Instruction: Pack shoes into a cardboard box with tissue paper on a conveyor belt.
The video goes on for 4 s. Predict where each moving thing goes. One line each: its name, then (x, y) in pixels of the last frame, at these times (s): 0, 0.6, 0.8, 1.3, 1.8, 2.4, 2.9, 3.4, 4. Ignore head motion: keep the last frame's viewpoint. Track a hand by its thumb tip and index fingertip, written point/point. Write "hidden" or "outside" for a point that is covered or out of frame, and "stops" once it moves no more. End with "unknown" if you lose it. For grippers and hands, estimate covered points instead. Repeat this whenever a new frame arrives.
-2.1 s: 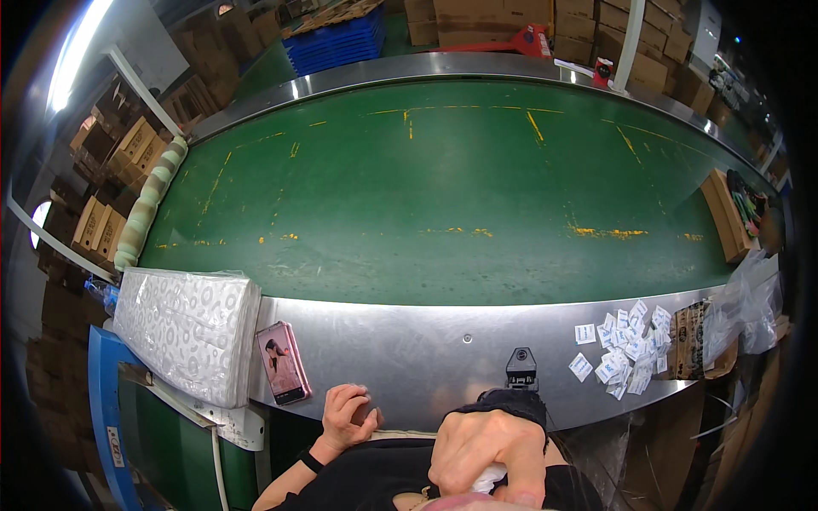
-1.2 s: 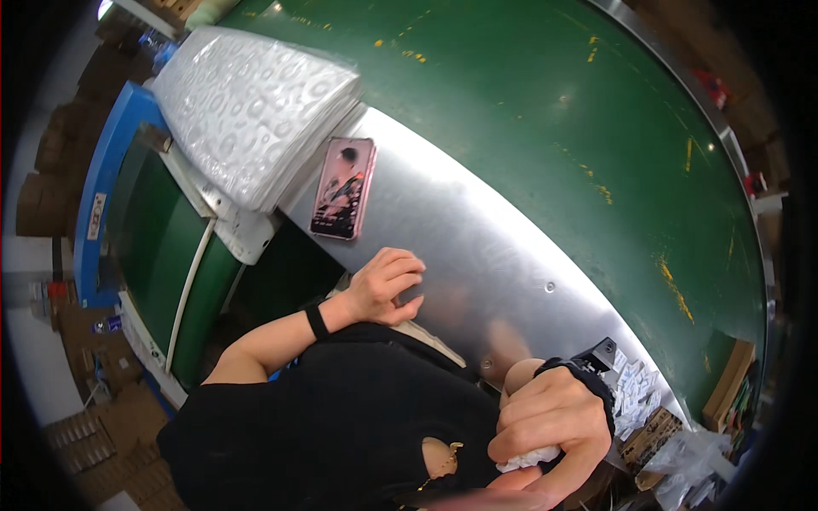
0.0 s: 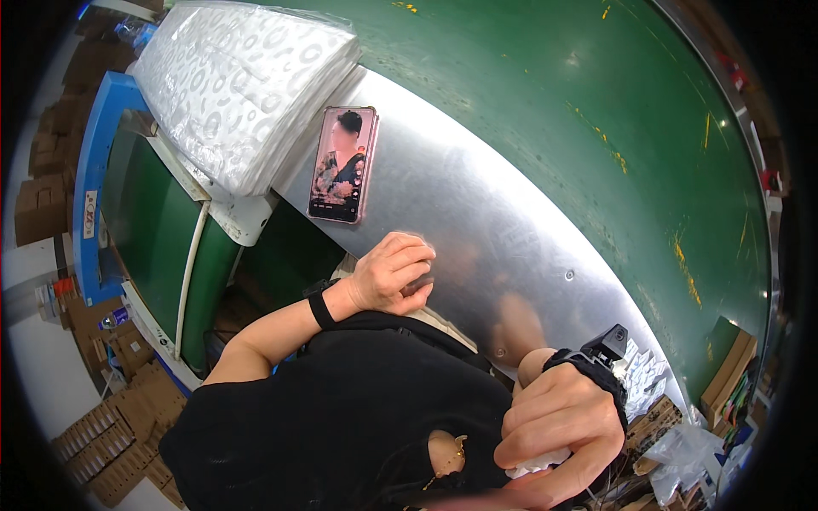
crumpled white tissue: (538, 462) (540, 465) (541, 465) (549, 460) (543, 473) (538, 473) (543, 461) (490, 182) (424, 119)
smartphone in pink case: (343, 164) (343, 164) (343, 164) (343, 164) (343, 164) (352, 155) (359, 151) stops
left hand: (424, 283)/(427, 270) (424, 284)/(425, 270) (424, 283)/(427, 269) (423, 281)/(428, 268) (402, 269)/(398, 242) (376, 208)/(310, 168) (375, 223)/(321, 184) (424, 268)/(420, 269) (422, 279)/(416, 276)
right hand: (503, 487)/(502, 497) (498, 488)/(505, 500) (501, 487)/(508, 502) (504, 488)/(500, 488) (505, 472)/(483, 489) (505, 475)/(473, 496) (508, 469)/(486, 480) (450, 219)/(491, 158) (422, 175)/(424, 148)

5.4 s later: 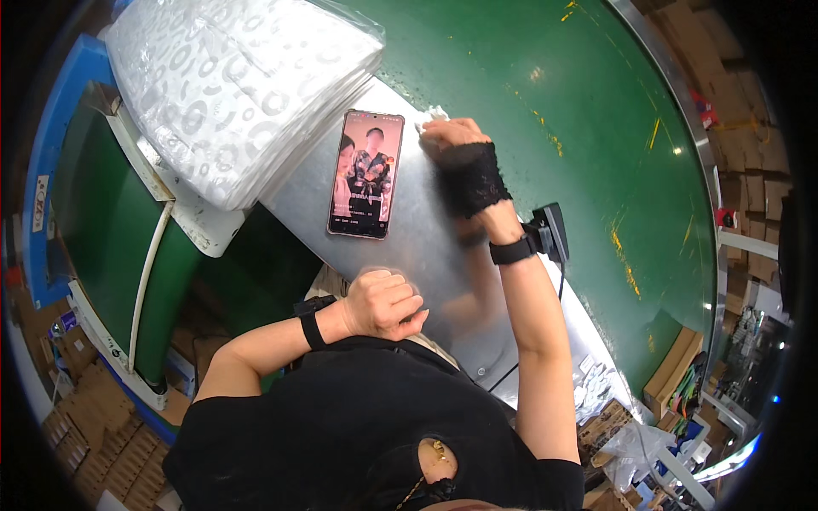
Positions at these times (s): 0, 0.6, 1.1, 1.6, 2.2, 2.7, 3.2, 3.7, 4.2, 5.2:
crumpled white tissue: (432, 119) (396, 87) (477, 155) (573, 280) (568, 290) (594, 332) (584, 315) (505, 213) (541, 254) (424, 144)
left hand: (420, 310)/(415, 307) (422, 311)/(415, 305) (417, 308)/(412, 306) (400, 295)/(405, 295) (399, 297)/(404, 295) (397, 293)/(402, 293) (400, 299)/(405, 295) (405, 298)/(408, 293) (411, 303)/(408, 296) (416, 307)/(412, 302)
right hand: (438, 144)/(427, 137) (406, 113)/(397, 101) (477, 182)/(467, 174) (563, 295)/(561, 286) (547, 297)/(554, 293) (586, 336)/(589, 334) (579, 318)/(581, 321) (494, 228)/(494, 226) (528, 268)/(533, 261) (423, 157)/(425, 149)

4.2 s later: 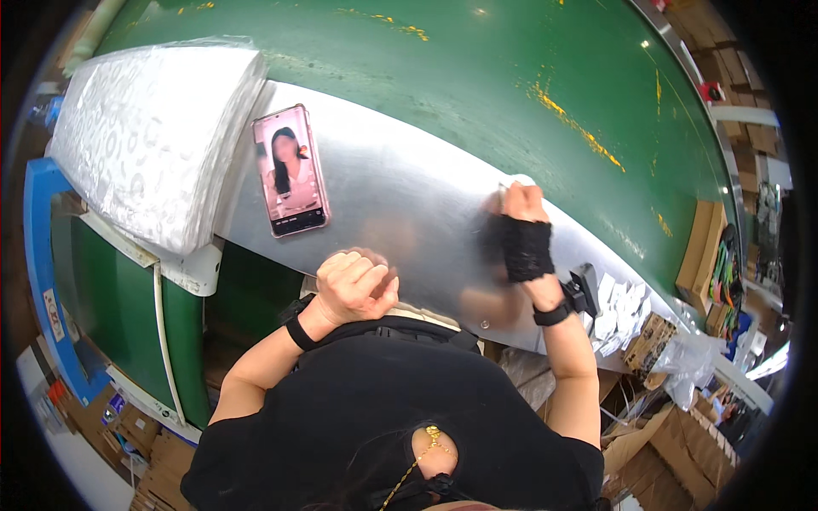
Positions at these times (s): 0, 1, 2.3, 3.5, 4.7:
crumpled white tissue: (516, 183) (345, 118) (368, 231) (372, 279) (231, 261)
left hand: (389, 278)/(382, 273) (396, 280)/(389, 277) (335, 282)/(334, 286) (355, 289)/(353, 273) (234, 266)/(232, 259)
right hand: (508, 201)/(510, 192) (348, 131)/(348, 123) (372, 257)/(360, 238) (376, 304)/(368, 296) (332, 319)/(310, 315)

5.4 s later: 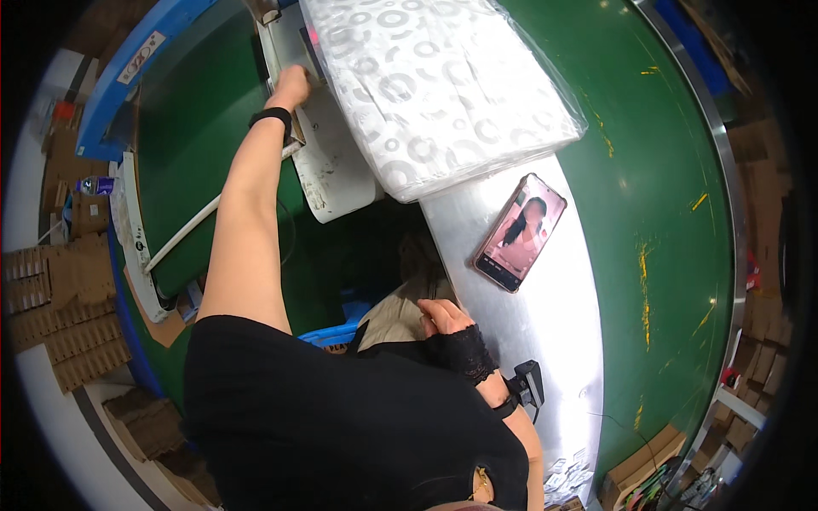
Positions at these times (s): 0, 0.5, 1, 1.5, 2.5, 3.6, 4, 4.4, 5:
crumpled white tissue: hidden hidden hidden (296, 145) (379, 215) (523, 483) hidden hidden hidden
cardboard shoebox: (642, 465) (642, 465) (642, 465) (642, 465) (642, 465) (642, 465) (642, 465) (642, 465) (650, 421)
left hand: (307, 78)/(309, 73) (349, 151)/(360, 127) (349, 164)/(357, 140) (301, 172)/(303, 154) (361, 216)/(375, 195) (525, 311)/(527, 304) (499, 323)/(509, 314) (475, 321)/(504, 305) (490, 336)/(512, 319)
right hand: (426, 319)/(421, 302) (426, 324)/(421, 305) (422, 325)/(418, 305) (421, 326)/(418, 305) (418, 327)/(417, 307) (517, 482)/(519, 481) (494, 503)/outside (610, 433)/(617, 441) (631, 451)/(628, 445)

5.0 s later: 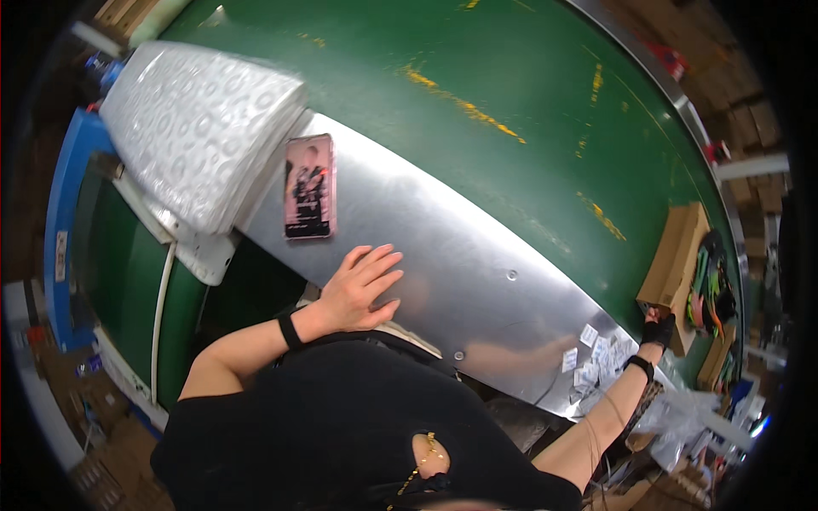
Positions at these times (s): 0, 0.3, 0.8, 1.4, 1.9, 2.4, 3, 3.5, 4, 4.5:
cardboard shoebox: (672, 271) (644, 244) (550, 159) (550, 159) (550, 159) (550, 159) (600, 159) (589, 191) stops
black, green and orange sneaker: (703, 284) (703, 284) (703, 284) (623, 172) (504, 309) (464, 341) stops
black, green and orange sneaker: (722, 289) (722, 289) (722, 289) (657, 154) (573, 254) (505, 293) stops
small white desiccant packet: hidden hidden hidden hidden hidden hidden hidden hidden (608, 361) (508, 173)
left hand: (393, 303)/(399, 275) (392, 306)/(398, 277) (392, 305)/(397, 282) (394, 304)/(399, 285) (365, 271)/(373, 258) (443, 265)/(449, 220) (540, 197)/(512, 147) (493, 195)/(489, 166) (258, 133)/(262, 119) (232, 153)/(203, 122)
right hand: (675, 311)/(668, 307) (647, 282)/(637, 282) (622, 231)/(620, 218) (663, 193)/(671, 205) (589, 343)/(590, 333) (571, 265)/(589, 229) (632, 243)/(650, 231) (608, 336)/(616, 335) (613, 350)/(615, 352) (548, 245)/(557, 213)

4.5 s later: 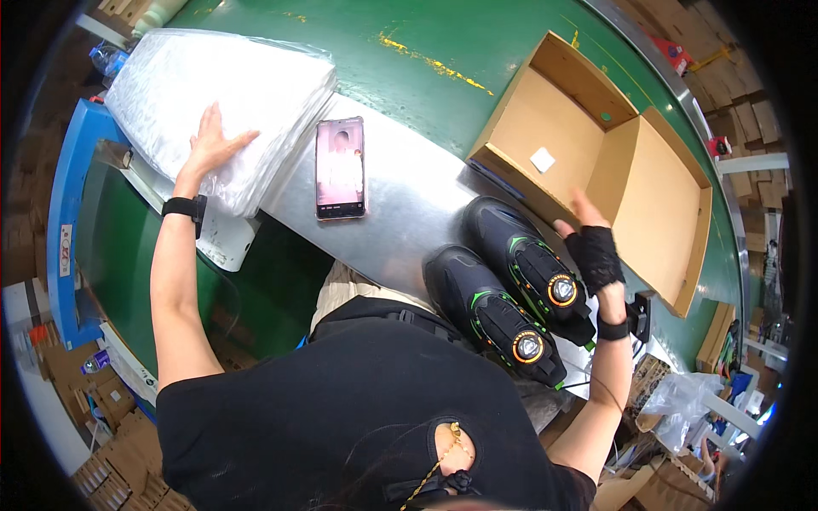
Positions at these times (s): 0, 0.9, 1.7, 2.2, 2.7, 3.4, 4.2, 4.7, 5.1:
cardboard shoebox: (597, 170) (591, 166) (586, 206) stops
black, green and orange sneaker: (495, 314) (495, 314) (495, 314) (495, 314) (486, 311) (591, 134) hidden hidden hidden
black, green and orange sneaker: (530, 268) (530, 268) (530, 268) (530, 268) (530, 268) (530, 268) (530, 268) (528, 220) (551, 115)
patterned tissue paper sheet: (217, 112) (214, 121) (561, 83) (602, 147) (615, 167) (653, 166) (640, 163) (658, 176) (658, 176)
left hand: (248, 137)/(216, 107) (175, 106)/(170, 112) (622, 63)/(679, 86) (485, 90)/(469, 59) (473, 88)/(469, 100) (484, 75)/(473, 68) (560, 193)/(549, 163) (505, 247)/(524, 189) (547, 111)/(540, 100)
right hand: (565, 224)/(573, 194) (555, 216)/(551, 191) (674, 112)/(647, 69) (715, 295)/(708, 286) (532, 366)/(540, 367) (587, 148)/(585, 158) (619, 290)/(616, 287) (604, 270)/(588, 256) (571, 199)/(590, 186)

